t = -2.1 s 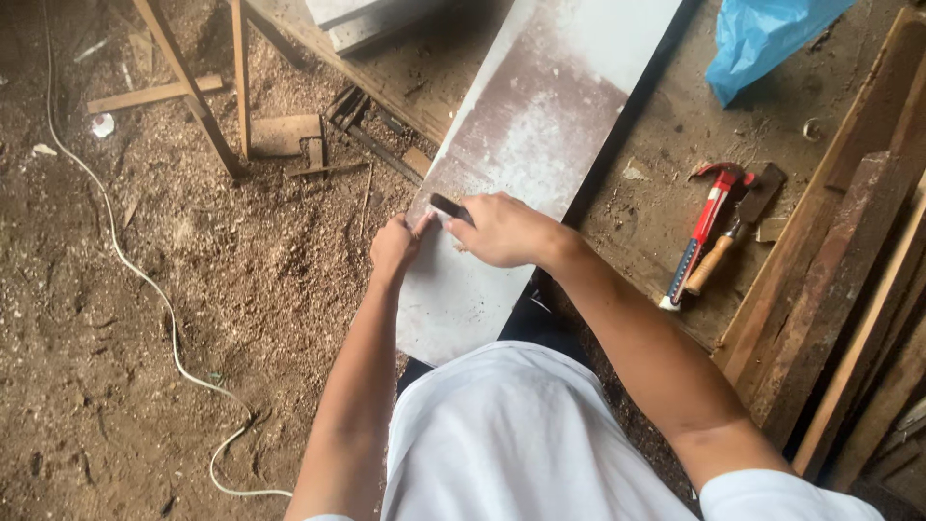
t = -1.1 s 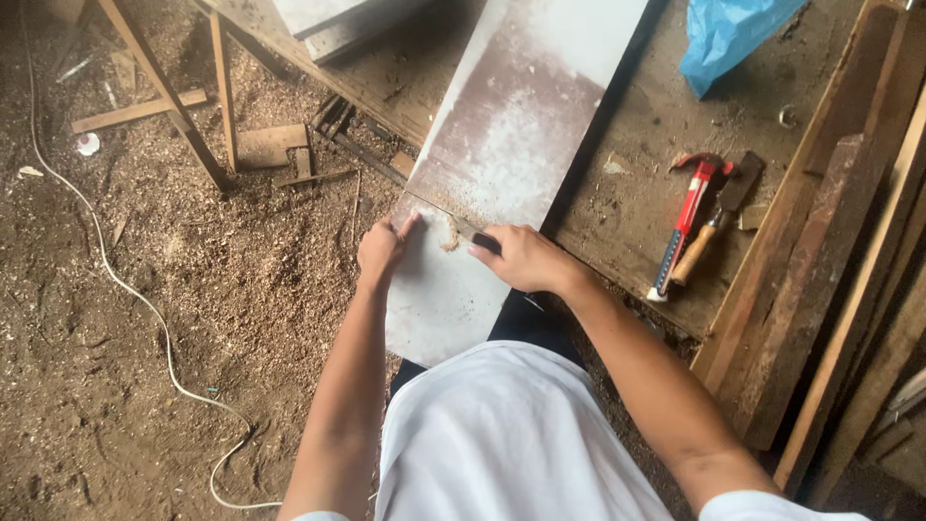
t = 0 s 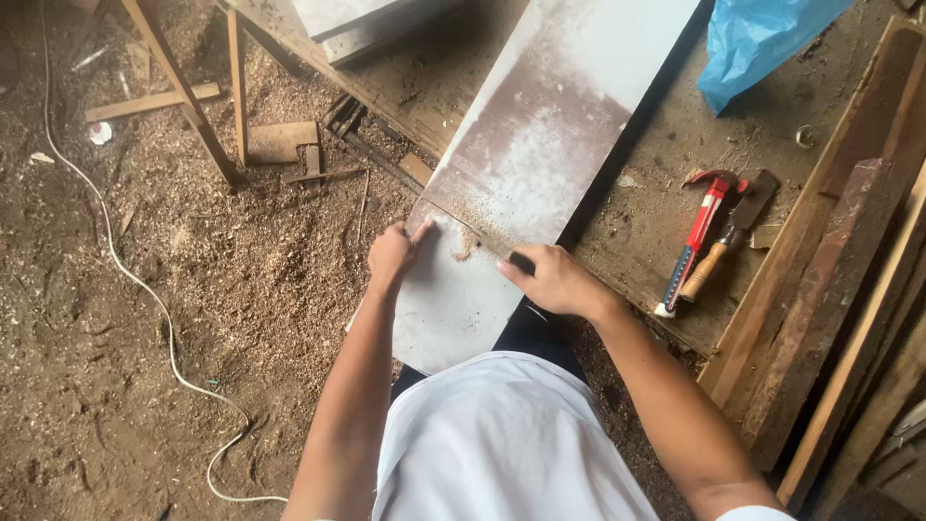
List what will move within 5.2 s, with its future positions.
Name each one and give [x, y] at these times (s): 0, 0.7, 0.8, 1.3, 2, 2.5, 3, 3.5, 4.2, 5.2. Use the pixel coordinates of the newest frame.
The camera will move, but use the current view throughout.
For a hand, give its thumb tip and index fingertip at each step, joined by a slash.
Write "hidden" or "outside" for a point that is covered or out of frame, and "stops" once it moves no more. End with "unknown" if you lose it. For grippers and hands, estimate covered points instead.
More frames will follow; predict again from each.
hand saw with wooden handle: [502, 252] [526, 259] [548, 289] [520, 263] [526, 260] [524, 268] [554, 280] [524, 264] [534, 267] [512, 248]
right hand: [498, 269]/[515, 269] [547, 298]/[560, 309] [569, 328]/[585, 340] [530, 288]/[554, 305] [523, 276]/[544, 293] [543, 301]/[572, 318] [589, 327]/[620, 346] [543, 296]/[576, 308] [549, 298]/[579, 318] [512, 266]/[533, 270]

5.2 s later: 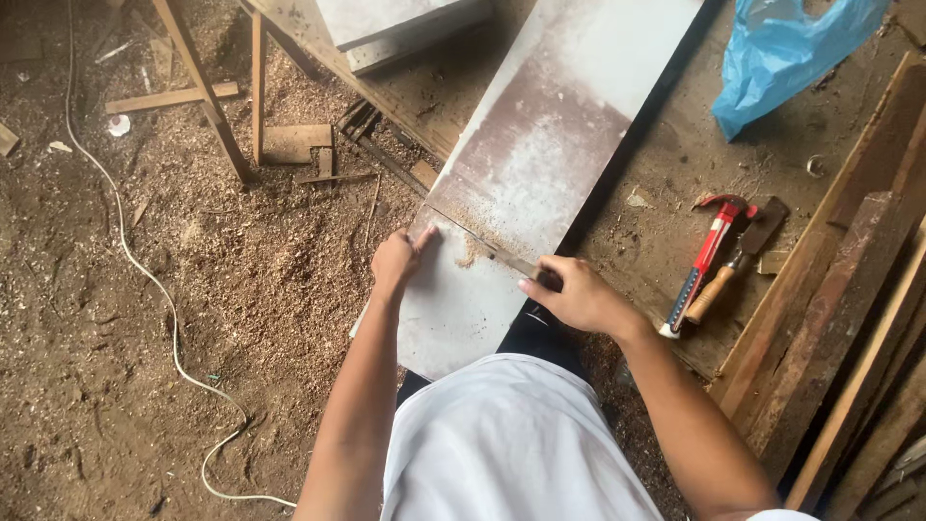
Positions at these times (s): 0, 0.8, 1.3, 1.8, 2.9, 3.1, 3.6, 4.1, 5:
hand saw with wooden handle: [521, 265] [486, 239] [539, 284] [522, 271] [525, 275] [517, 271] [516, 266] [574, 307] [531, 276]
right hand: [520, 282]/[541, 288] [489, 257]/[498, 256] [562, 324]/[580, 331] [537, 297]/[555, 307] [543, 307]/[562, 320] [527, 297]/[551, 311] [524, 291]/[546, 301] [618, 359]/[636, 379] [552, 312]/[572, 320]

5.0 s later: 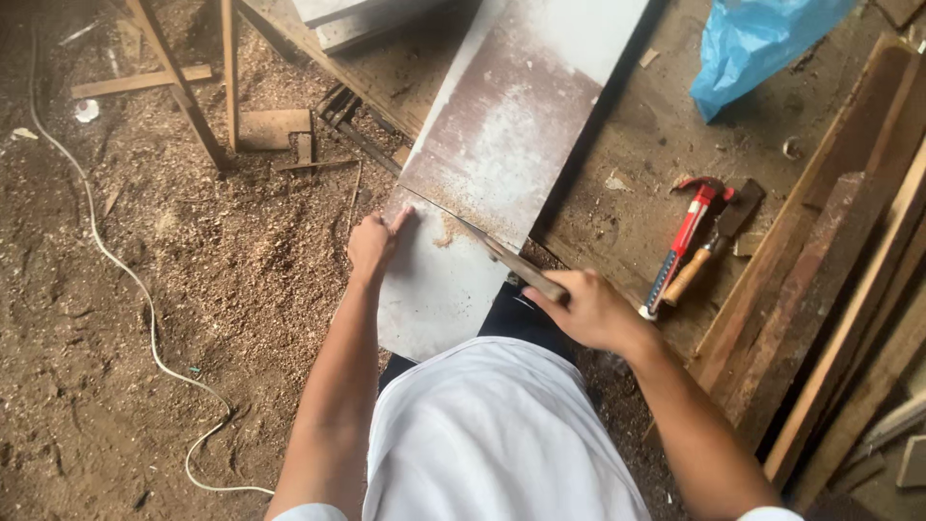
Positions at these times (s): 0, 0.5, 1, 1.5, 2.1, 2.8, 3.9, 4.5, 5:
hand saw with wooden handle: [511, 260] [539, 290] [490, 259] [513, 251] [503, 246] [497, 244] [497, 249] [504, 246] [528, 258]
left hand: [413, 212]/[388, 240] [412, 214]/[385, 236] [407, 214]/[387, 231] [411, 218]/[387, 237] [348, 304]/[335, 314] [417, 302]/[403, 304] stops
right hand: [532, 296]/[552, 304] [568, 335]/[590, 353] [492, 279]/[509, 279] [517, 272]/[528, 265] [509, 268]/[527, 267] [502, 260]/[528, 261] [508, 253]/[512, 261] [535, 261]/[529, 260] [564, 280]/[570, 288]

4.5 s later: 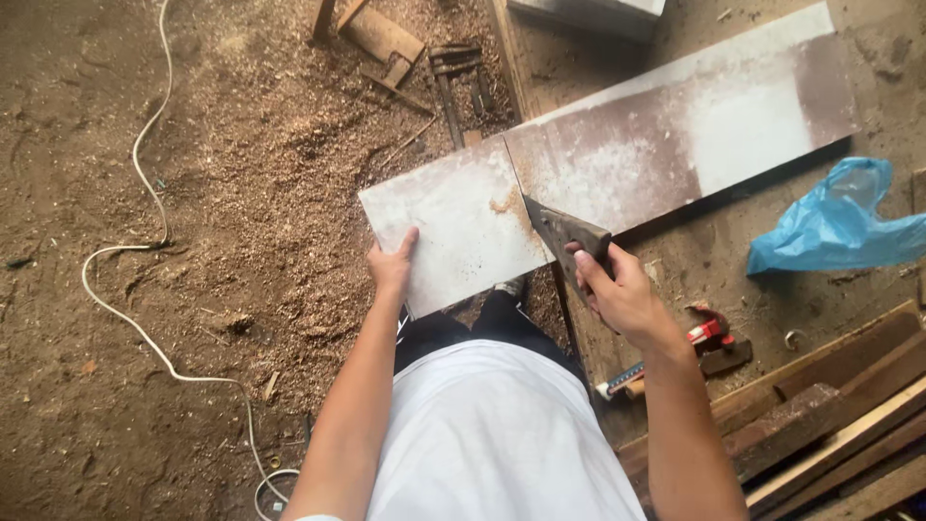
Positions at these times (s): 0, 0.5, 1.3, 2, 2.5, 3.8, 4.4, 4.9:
hand saw with wooden handle: [560, 234] [564, 260] [564, 254] [538, 228] [577, 283] [566, 275] [550, 246] [542, 227]
right hand: [577, 262]/[568, 260] [584, 295]/[576, 308] [574, 283]/[573, 296] [538, 245]/[543, 257] [588, 316]/[578, 324] [573, 311]/[575, 337] [547, 266]/[554, 288] [539, 244]/[544, 266]

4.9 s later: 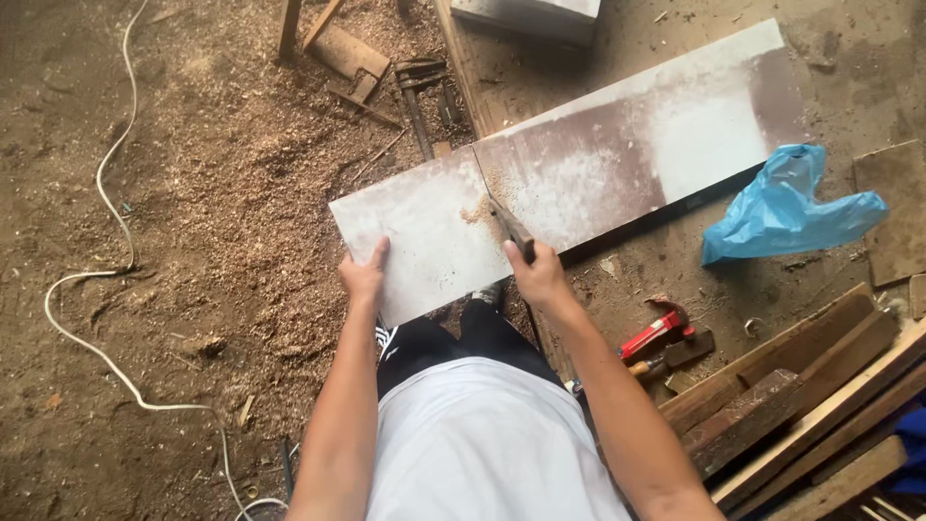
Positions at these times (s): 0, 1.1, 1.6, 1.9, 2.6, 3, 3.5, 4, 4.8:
hand saw with wooden handle: [511, 229] [525, 245] [526, 248] [525, 241] [492, 228] [498, 237] [504, 258] [494, 214] [500, 226]
left hand: [387, 243]/[371, 247] [385, 239]/[371, 242] [365, 218]/[322, 202] [411, 199]/[386, 183] [415, 185]/[383, 188] [413, 193]/[393, 181] [416, 191]/[385, 185] stops
right hand: [509, 245]/[517, 266] [536, 264]/[540, 277] [532, 270]/[538, 273] [529, 259]/[543, 262] [482, 252]/[493, 265] [500, 247]/[516, 255] [501, 281]/[515, 292] [481, 209]/[498, 224] [486, 225]/[493, 254]

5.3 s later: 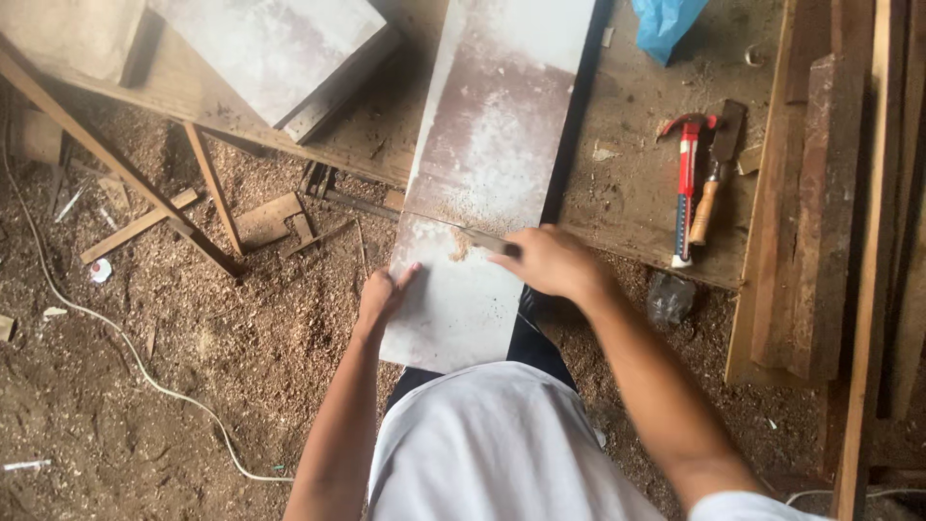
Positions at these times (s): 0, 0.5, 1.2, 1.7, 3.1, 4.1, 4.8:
hand saw with wooden handle: [488, 240] [516, 256] [521, 238] [492, 245] [481, 233] [508, 248] [497, 255]
left hand: [419, 266]/[400, 280] [416, 267]/[393, 280] [414, 266]/[385, 261] [453, 180]/[448, 136] [468, 197]/[452, 121] [462, 209]/[471, 123] [460, 209]/[470, 123]
right hand: [496, 260]/[511, 255] [532, 280]/[552, 269] [531, 253]/[558, 246] [502, 261]/[524, 251] [470, 247]/[488, 239] [524, 271]/[538, 277] [508, 286]/[526, 293]

